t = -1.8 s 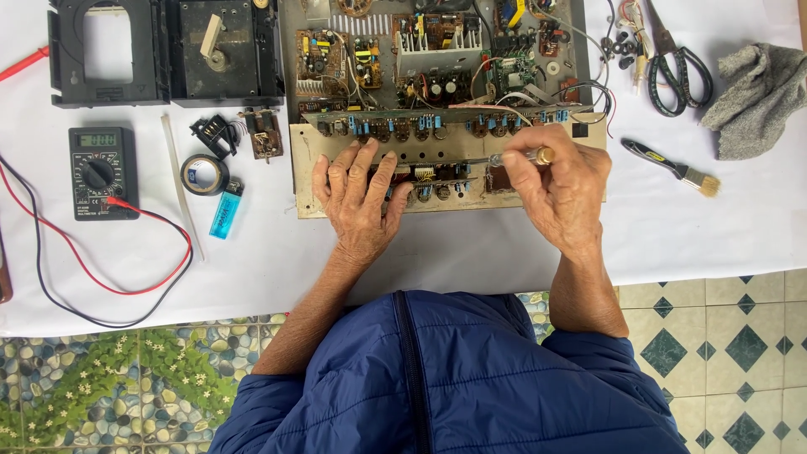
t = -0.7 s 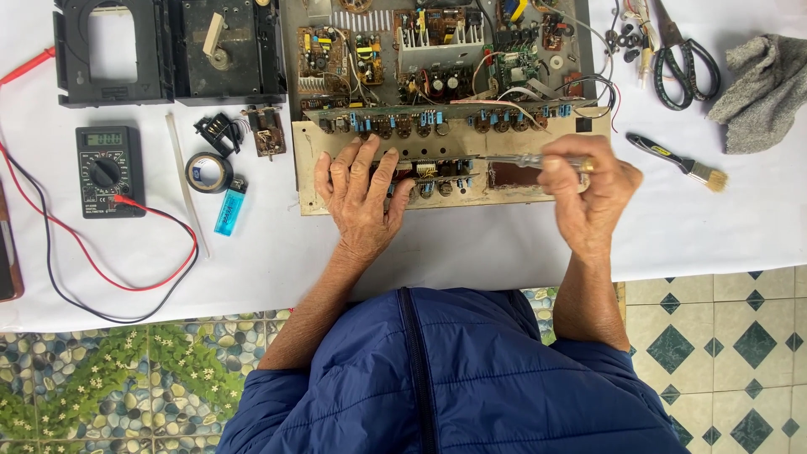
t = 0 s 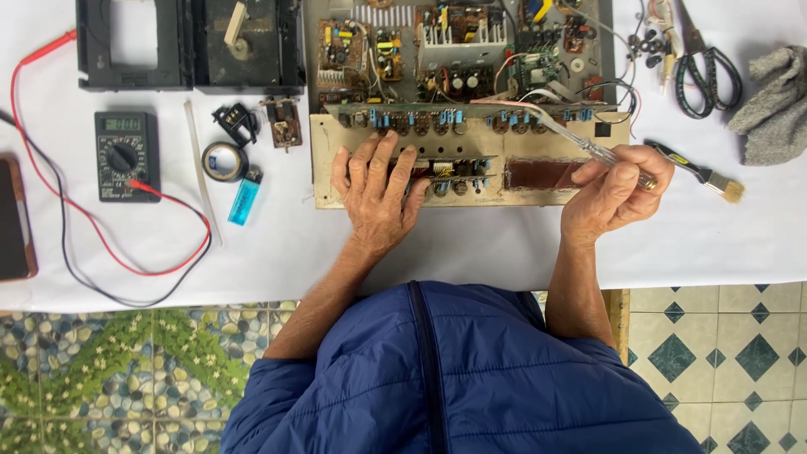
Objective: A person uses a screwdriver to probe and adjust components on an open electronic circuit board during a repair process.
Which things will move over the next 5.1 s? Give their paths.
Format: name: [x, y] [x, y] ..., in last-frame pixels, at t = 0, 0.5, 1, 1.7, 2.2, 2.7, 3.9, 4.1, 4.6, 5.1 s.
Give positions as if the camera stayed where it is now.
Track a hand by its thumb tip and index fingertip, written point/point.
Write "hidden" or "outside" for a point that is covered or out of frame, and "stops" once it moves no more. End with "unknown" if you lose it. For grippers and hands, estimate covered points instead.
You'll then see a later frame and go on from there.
clear-handled tester screwdriver: [595, 150] [581, 144] [575, 149] [567, 151] [561, 157] [584, 144] [665, 135] [651, 139] [646, 140] [614, 89]
left hand: [427, 179]/[412, 149] [424, 180]/[409, 147] [422, 179]/[411, 146] [420, 174]/[409, 143] [421, 176]/[406, 140] [340, 202]/[296, 171] [363, 210]/[330, 167] [350, 203]/[331, 168] [340, 195]/[334, 174] [354, 210]/[335, 175]
right hand: [632, 168]/[619, 153] [608, 162]/[605, 147] [609, 169]/[603, 152] [600, 170]/[595, 154] [600, 176]/[592, 160] [615, 167]/[607, 155] [646, 163]/[665, 148] [631, 168]/[652, 152] [633, 167]/[648, 153] [623, 122]/[633, 107]

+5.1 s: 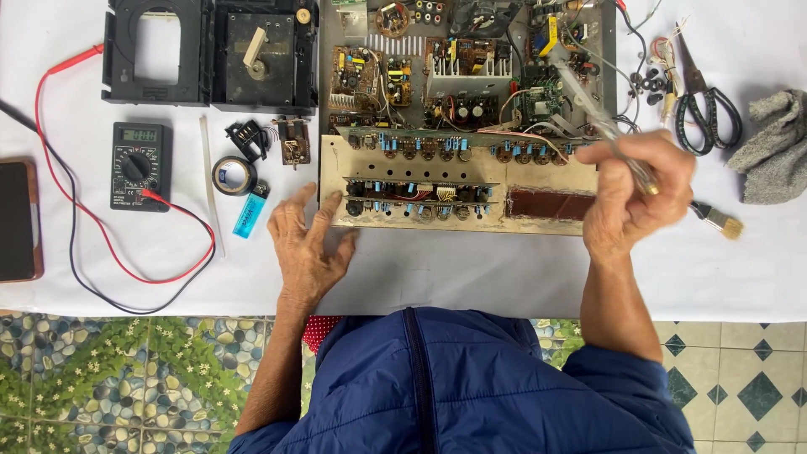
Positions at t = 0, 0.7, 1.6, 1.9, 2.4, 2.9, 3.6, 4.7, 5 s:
clear-handled tester screwdriver: [608, 129] [430, 26] [442, 20] [448, 15] [447, 31] [437, 40] [442, 48] [438, 61] [457, 53]
beige amplifier front panel with control boards: [469, 185] [469, 185] [469, 185] [469, 185] [466, 183] [472, 192] [476, 195] [449, 199] [449, 199]
left hand: [355, 229]/[338, 194] [369, 60]/[389, 60] [369, 74]/[360, 96] [387, 73]/[369, 92] [353, 107]/[362, 130] [365, 142]/[366, 133] [348, 137]/[364, 140] [331, 137]/[342, 139] [333, 131]/[347, 137]
right hand: [616, 160]/[626, 146] [411, 7]/[412, 21] outside/[427, 12] [436, 2]/[432, 10] [436, 29]/[430, 24] [424, 36]/[419, 30] [431, 34]/[428, 27] [425, 50]/[418, 41] [440, 39]/[433, 33]

